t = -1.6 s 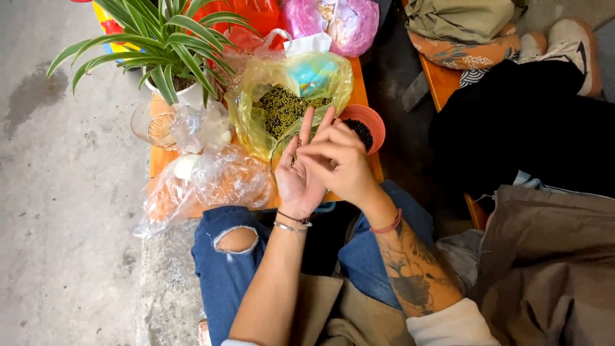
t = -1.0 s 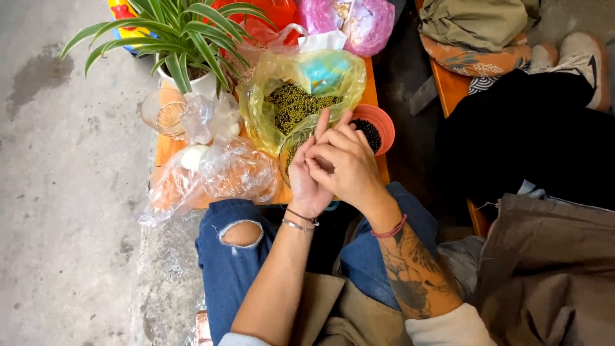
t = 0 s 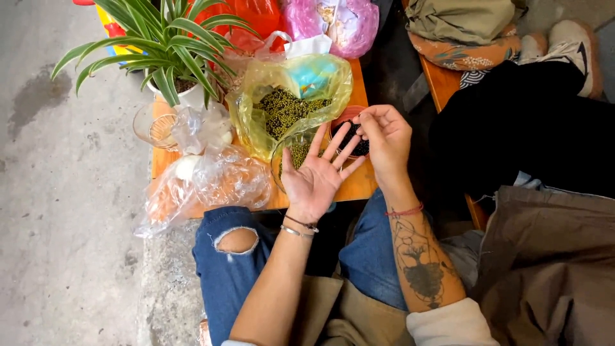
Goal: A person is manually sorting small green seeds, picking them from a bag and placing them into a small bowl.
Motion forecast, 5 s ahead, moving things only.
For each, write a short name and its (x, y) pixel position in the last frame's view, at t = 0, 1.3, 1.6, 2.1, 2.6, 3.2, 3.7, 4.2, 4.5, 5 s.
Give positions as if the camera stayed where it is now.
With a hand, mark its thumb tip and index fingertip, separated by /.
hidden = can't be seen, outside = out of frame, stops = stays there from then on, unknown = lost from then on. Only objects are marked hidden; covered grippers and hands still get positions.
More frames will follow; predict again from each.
yellow plastic bag of seeds: (288, 102) (288, 102) (288, 102) (291, 105) (302, 105) (303, 96) (284, 94) stops
left hand: (285, 145)/(327, 122) (270, 122)/(285, 120) (280, 101)/(282, 95) (253, 77)/(248, 77) (254, 64)/(250, 64) (279, 81)/(276, 71) (309, 112)/(309, 101) (295, 113)/(302, 96) (311, 115)/(299, 102) (306, 112)/(294, 115)
right hand: (363, 115)/(362, 113) (298, 181)/(296, 171) (299, 172)/(295, 167) (304, 161)/(299, 159) (304, 167)/(299, 164) (304, 167)/(300, 166) (305, 166)/(303, 165) (304, 168)/(302, 169) stops

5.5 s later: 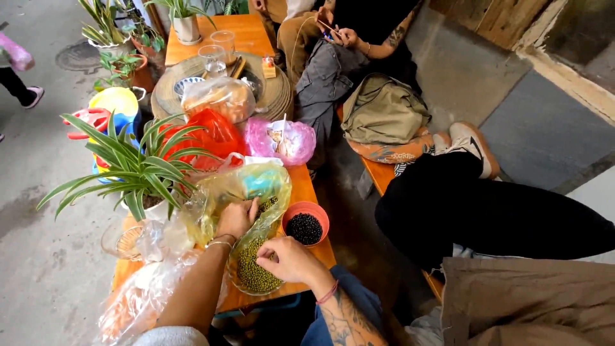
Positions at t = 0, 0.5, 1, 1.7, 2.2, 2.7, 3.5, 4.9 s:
handful of green and black seeds: hidden hidden (226, 207) (224, 204) (238, 236) (246, 241) stops
left hand: (258, 199)/(251, 220) (226, 185)/(233, 193) (215, 196)/(218, 200) (213, 195)/(219, 186) (227, 221)/(231, 212) (236, 227)/(244, 218) (230, 225)/(239, 216) (229, 225)/(238, 216)
right hand: (257, 260)/(258, 259) (261, 258)/(259, 256) (260, 259)/(257, 258) (258, 258)/(256, 257) (262, 245)/(257, 243) (265, 256)/(245, 247) (270, 252)/(254, 247) (272, 248)/(256, 248)

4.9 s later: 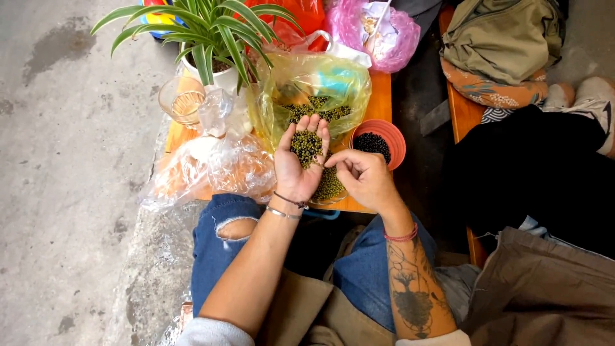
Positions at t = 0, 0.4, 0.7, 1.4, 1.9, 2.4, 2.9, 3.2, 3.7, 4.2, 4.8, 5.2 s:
right hand: (340, 168)/(324, 162) (328, 172)/(308, 161) (335, 169)/(319, 162) (333, 168)/(313, 160) (336, 165)/(319, 160) (333, 165)/(321, 160) (317, 168)/(315, 164) (314, 164)/(317, 165) (328, 157)/(327, 157) (327, 157)/(328, 157) (328, 157)/(328, 157) (354, 139)/(354, 134)

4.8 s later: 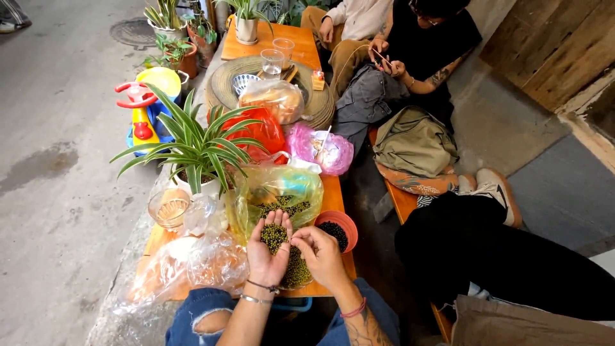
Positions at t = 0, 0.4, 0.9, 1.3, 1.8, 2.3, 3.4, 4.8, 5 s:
right hand: (294, 240)/(294, 240) (313, 225)/(313, 221) (367, 210)/(366, 209) (364, 213)/(363, 211) (354, 213)/(356, 212) (328, 220)/(331, 218) (300, 242)/(301, 238) (286, 244)/(287, 234) (288, 245)/(288, 236)

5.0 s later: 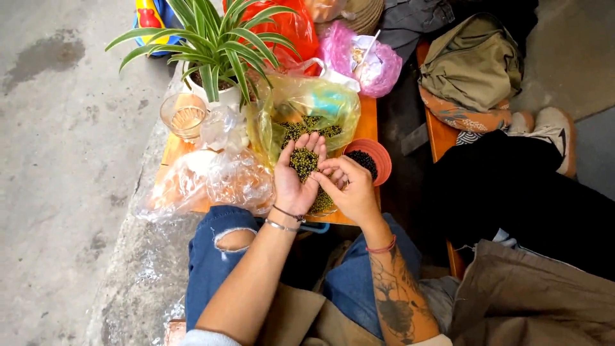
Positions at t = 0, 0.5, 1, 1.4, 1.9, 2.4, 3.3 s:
right hand: (317, 175)/(318, 166) (322, 180)/(320, 171) (319, 177)/(319, 169) (318, 173)/(320, 169) (350, 164)/(353, 158) (321, 170)/(320, 162) (322, 172)/(320, 166)

